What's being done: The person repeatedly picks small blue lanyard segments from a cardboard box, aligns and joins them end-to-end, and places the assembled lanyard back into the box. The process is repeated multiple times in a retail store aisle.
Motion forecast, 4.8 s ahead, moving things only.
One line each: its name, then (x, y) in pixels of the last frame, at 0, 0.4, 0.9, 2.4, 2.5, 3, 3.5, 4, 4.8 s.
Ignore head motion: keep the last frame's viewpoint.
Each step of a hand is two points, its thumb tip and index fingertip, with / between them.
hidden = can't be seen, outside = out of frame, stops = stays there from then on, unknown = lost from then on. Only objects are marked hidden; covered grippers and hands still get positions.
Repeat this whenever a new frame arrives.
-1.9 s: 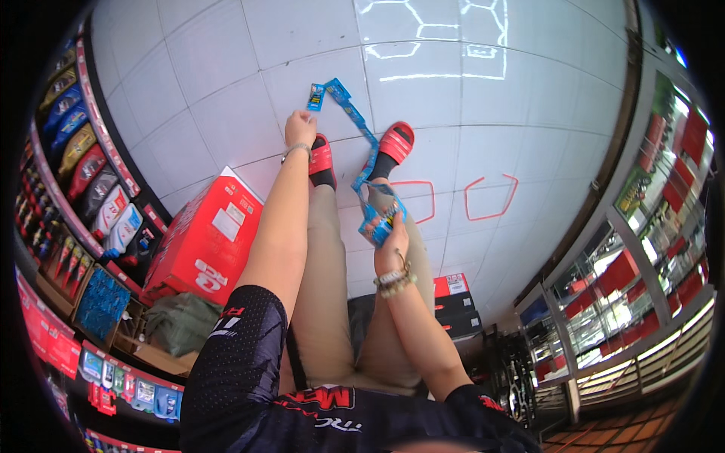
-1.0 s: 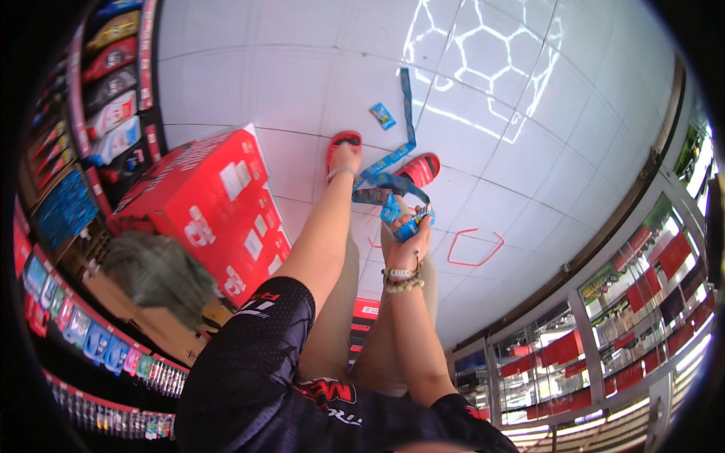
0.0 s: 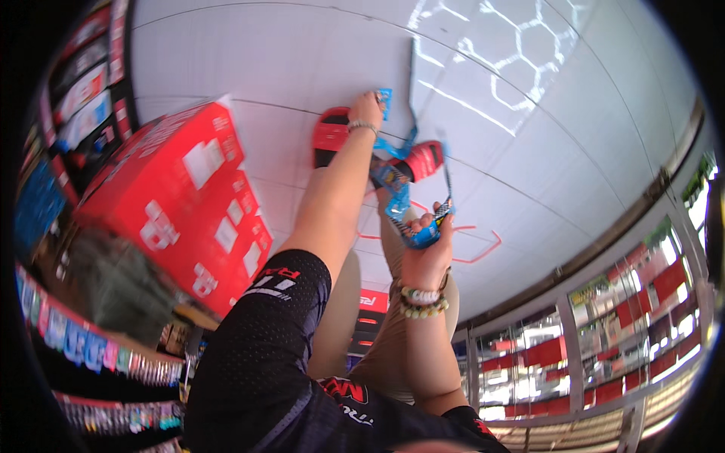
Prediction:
long strip of blue sachets: (397, 198) (401, 262) outside outside outside outside (518, 445) (528, 443) outside
single blue sachet: (384, 103) (99, 429) hidden hidden hidden hidden hidden hidden hidden
left hand: (384, 104)/(375, 101) (109, 343)/(111, 337) outside (521, 423)/(521, 426) (522, 429)/(521, 431) (525, 442)/(524, 444) (534, 438)/(535, 434) (535, 414)/(533, 410) (552, 428)/(552, 425)
right hand: (452, 218)/(436, 207) (469, 304)/(446, 291) outside outside outside outside outside outside outside

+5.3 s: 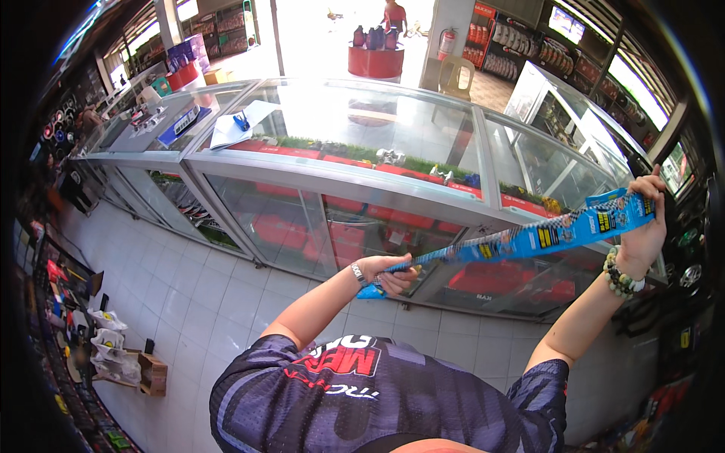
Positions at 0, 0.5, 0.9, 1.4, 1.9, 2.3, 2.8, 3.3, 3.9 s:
long strip of blue sachets: (510, 243) (495, 251) (476, 242) (438, 208) (430, 204) (456, 223) (462, 228) (459, 204) (450, 209)
left hand: (408, 259)/(400, 280) (392, 325)/(389, 317) (374, 303)/(378, 290) (325, 239)/(335, 235) (310, 231)/(332, 231) (338, 289)/(329, 273) (354, 298)/(355, 290) (365, 316)/(373, 308) (350, 305)/(337, 288)
right hand: (657, 188)/(651, 159) (650, 144)/(639, 108) (649, 126)/(633, 94) (661, 139)/(654, 117) (648, 147)/(645, 144) (642, 132)/(639, 127) (640, 103)/(632, 95) (583, 20)/(557, 4) (624, 33)/(604, 20)

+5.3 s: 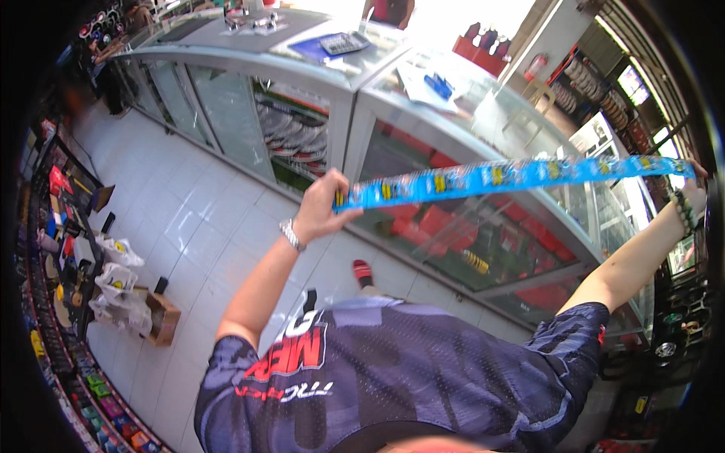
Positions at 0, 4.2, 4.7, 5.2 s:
long strip of blue sachets: (498, 177) hidden hidden (141, 242)

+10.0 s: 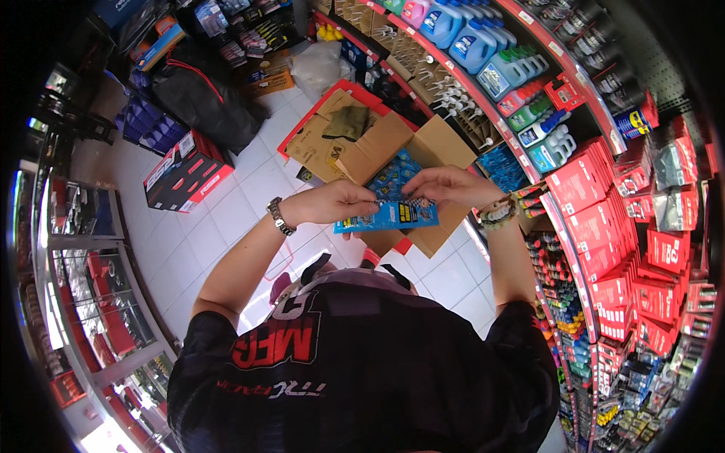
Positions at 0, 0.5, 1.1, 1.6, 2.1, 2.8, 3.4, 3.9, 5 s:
long strip of blue sachets: (379, 216) (391, 214) (343, 179) (332, 231) (332, 231) (331, 227) (312, 242) (328, 253) (365, 188)
left hand: (375, 209)/(368, 222) (391, 192)/(380, 210) (346, 144)/(360, 143) (257, 155)/(263, 154) (302, 272)/(292, 274) (276, 265)/(272, 269) (259, 250)/(264, 248) (298, 272)/(303, 278) (311, 189)/(318, 179)
right hand: (416, 196)/(407, 201) (411, 196)/(410, 212) (364, 146)/(363, 132) (364, 203)/(363, 196) (318, 255)/(321, 254) (282, 244)/(281, 240) (261, 252)/(253, 240) (304, 266)/(303, 258) (372, 187)/(372, 165)

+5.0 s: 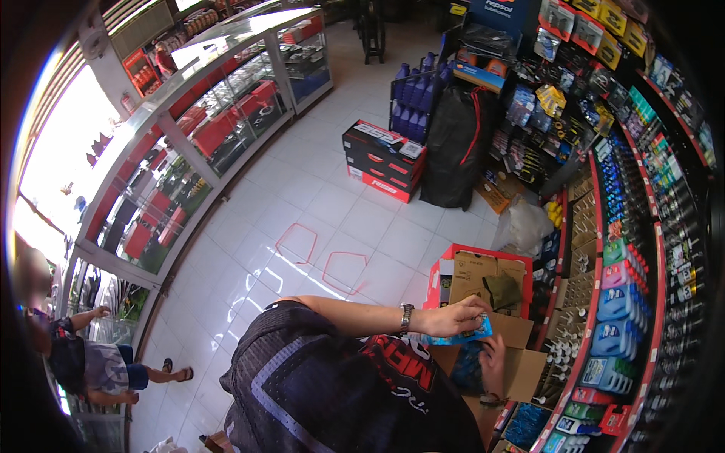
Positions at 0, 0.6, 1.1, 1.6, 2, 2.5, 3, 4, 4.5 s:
long strip of blue sachets: (459, 335) (475, 366) (464, 358) (460, 361) (440, 316) (436, 326) (426, 367) (457, 330) (477, 343)
left hand: (478, 325)/(484, 323) (472, 353)/(465, 351) (478, 365)/(471, 355) (499, 360)/(481, 362) (494, 296)/(489, 312) (494, 338)/(499, 344) (469, 362)/(460, 360) (489, 324)/(488, 329) (469, 350)/(460, 350)
right hand: (482, 354)/(496, 342) (509, 372)/(502, 363) (479, 369)/(479, 374) (507, 368)/(498, 376) (563, 384)/(558, 379) (476, 361)/(495, 341) (486, 379)/(480, 370) (469, 352)/(487, 331) (500, 360)/(493, 354)

